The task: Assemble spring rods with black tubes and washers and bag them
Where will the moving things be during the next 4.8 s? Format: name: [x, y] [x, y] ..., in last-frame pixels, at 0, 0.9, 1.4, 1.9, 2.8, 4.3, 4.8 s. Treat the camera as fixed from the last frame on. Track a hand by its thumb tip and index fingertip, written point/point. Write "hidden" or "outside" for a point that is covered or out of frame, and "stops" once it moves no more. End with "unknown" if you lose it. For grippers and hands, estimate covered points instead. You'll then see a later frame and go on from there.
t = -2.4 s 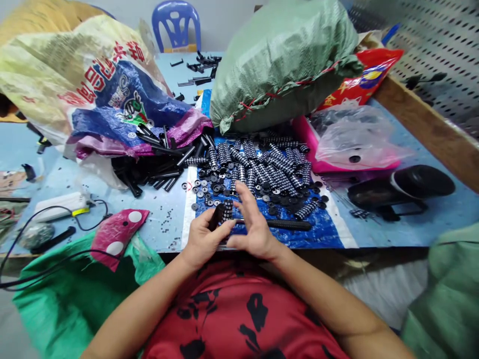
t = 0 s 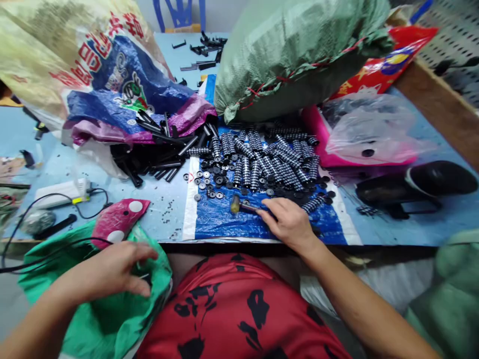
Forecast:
small mallet with yellow tip and black handle: [272, 216] [276, 219] [276, 219] [276, 219] [263, 219] hidden hidden
black-and-white spring rod: hidden [249, 205] [233, 203] [217, 223] [200, 214] hidden hidden
black tube: hidden [181, 197] [220, 209] [212, 209] [207, 211] hidden hidden
black cable: [56, 249] [56, 249] [56, 249] [56, 249] [56, 249] outside outside
right hand: [262, 208]/[263, 201] [255, 182]/[239, 194] [239, 195]/[224, 190] [216, 243]/[225, 200] [261, 220]/[257, 213] unknown

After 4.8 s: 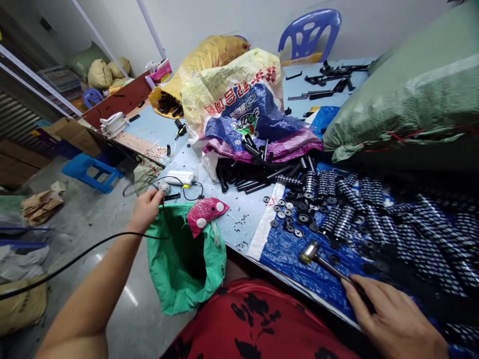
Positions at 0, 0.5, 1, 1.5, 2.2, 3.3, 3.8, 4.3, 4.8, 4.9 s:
small mallet with yellow tip and black handle: hidden [360, 291] [391, 287] [391, 287] [395, 299] [389, 295] stops
black-and-white spring rod: hidden hidden hidden hidden hidden [347, 250] [345, 252] [318, 247] [312, 255] [313, 258]
black tube: hidden hidden hidden hidden [287, 166] [269, 199] [300, 225] [301, 235] [306, 244] [308, 247]
black cable: [116, 235] [149, 162] [156, 190] [246, 175] stops
left hand: [164, 193]/[161, 202] [193, 152]/[189, 162] [182, 187]/[181, 189] [215, 223]/[214, 221] [286, 178]/[285, 176] [269, 204]/[259, 202] [324, 239]/[310, 231] [320, 242]/[310, 242] [317, 243]/[311, 242] [320, 246]/[311, 245]

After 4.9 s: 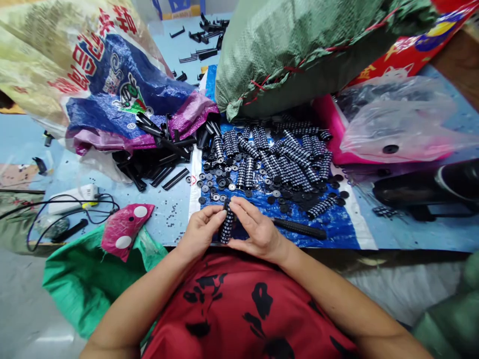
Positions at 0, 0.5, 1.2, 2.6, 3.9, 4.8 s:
small mallet with yellow tip and black handle: [278, 222] [275, 223] [238, 241] [274, 216] [274, 216] [243, 229]
black-and-white spring rod: [228, 225] [202, 217] [207, 213] hidden hidden hidden
black tube: [223, 216] [208, 214] [211, 211] hidden hidden hidden
black-and-white spring rod: hidden hidden hidden [253, 208] [229, 223] [200, 216]
black tube: hidden hidden hidden [192, 207] [225, 214] [203, 212]
left hand: [228, 213]/[228, 212] [212, 216]/[208, 211] [218, 219]/[204, 214] [197, 196]/[197, 198] [230, 214]/[230, 209] [213, 224]/[201, 219]
right hand: [228, 240]/[233, 204] [264, 221]/[264, 216] [228, 243]/[230, 240] [256, 186]/[242, 196] [225, 241]/[234, 206] [237, 230]/[232, 222]

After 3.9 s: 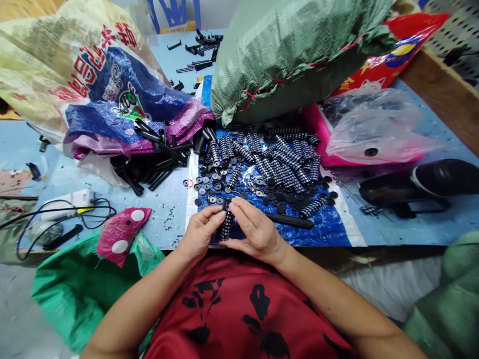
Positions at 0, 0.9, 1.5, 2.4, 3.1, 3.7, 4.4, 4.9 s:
small mallet with yellow tip and black handle: [269, 216] [240, 227] [264, 218] [264, 210] [264, 210] [264, 210] [255, 221] [222, 242]
black-and-white spring rod: [226, 223] [198, 218] [132, 283] hidden hidden hidden hidden hidden
black tube: [222, 214] [201, 214] [132, 280] hidden hidden hidden hidden hidden
black-and-white spring rod: hidden hidden hidden [248, 182] [231, 199] [223, 222] [196, 218] [202, 217]
black tube: hidden hidden hidden [172, 201] [221, 206] [220, 213] [203, 216] [205, 215]
left hand: [227, 214]/[227, 210] [211, 226]/[198, 221] [143, 284]/[149, 267] [178, 190]/[173, 189] [238, 210]/[233, 209] [221, 209]/[226, 209] [205, 223]/[200, 217] [210, 226]/[197, 219]
right hand: [223, 241]/[231, 206] [234, 229]/[229, 222] [253, 220]/[253, 214] [256, 166]/[252, 171] [235, 209]/[232, 180] [220, 242]/[229, 206] [248, 221]/[245, 214] [218, 243]/[212, 234]

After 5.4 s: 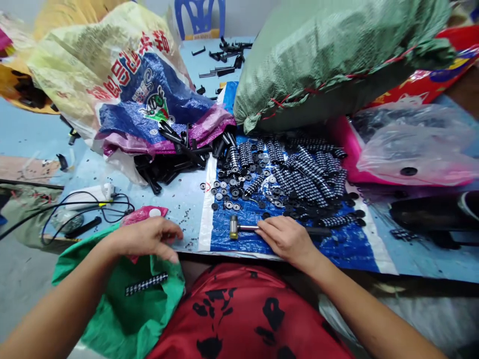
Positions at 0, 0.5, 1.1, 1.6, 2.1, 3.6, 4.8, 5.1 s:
small mallet with yellow tip and black handle: [278, 230] [278, 228] [278, 228] [278, 228] [278, 228] [278, 228] [243, 246] [271, 228]
black-and-white spring rod: hidden hidden [247, 154] [254, 209] [240, 209] [235, 232] [208, 220] [138, 297]
black tube: hidden hidden [195, 205] [203, 211] [228, 215] [230, 230] [212, 218] [138, 295]
right hand: [260, 232]/[259, 225] [247, 156]/[244, 155] [245, 164]/[249, 151] [256, 189]/[240, 198] [243, 227]/[243, 189] [233, 257]/[241, 217] [233, 249]/[232, 245] [257, 230]/[256, 224]

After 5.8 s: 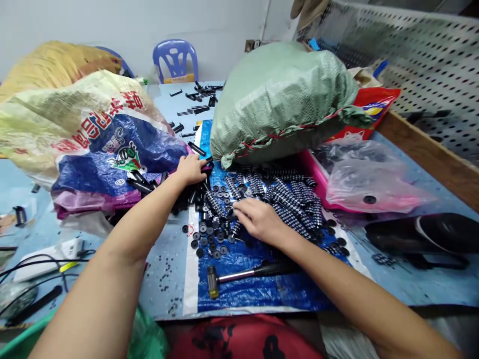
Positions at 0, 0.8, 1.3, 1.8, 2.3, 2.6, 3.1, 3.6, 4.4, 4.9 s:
black-and-white spring rod: hidden hidden hidden hidden hidden hidden hidden hidden [239, 297] [262, 281]
black tube: hidden hidden hidden [160, 264] [160, 264] [162, 257] [174, 281] hidden hidden hidden
printed yellow, blue and purple sack: [97, 140] [103, 156] stops
left hand: [206, 175]/[204, 167] [207, 152]/[199, 144] [210, 169]/[201, 171] [214, 189]/[206, 191] [147, 272]/[146, 262] [156, 266]/[158, 266] [183, 287]/[180, 291] [219, 241]/[217, 247] [224, 238]/[220, 241] [183, 271]/[179, 263]
right hand: [235, 212]/[233, 209] [242, 172]/[238, 168] [230, 181]/[226, 173] [237, 205]/[231, 195] [225, 243]/[224, 231] [225, 252]/[222, 231] [231, 269]/[231, 278] [231, 253]/[228, 258] [246, 288]/[243, 289] [261, 257]/[247, 264]

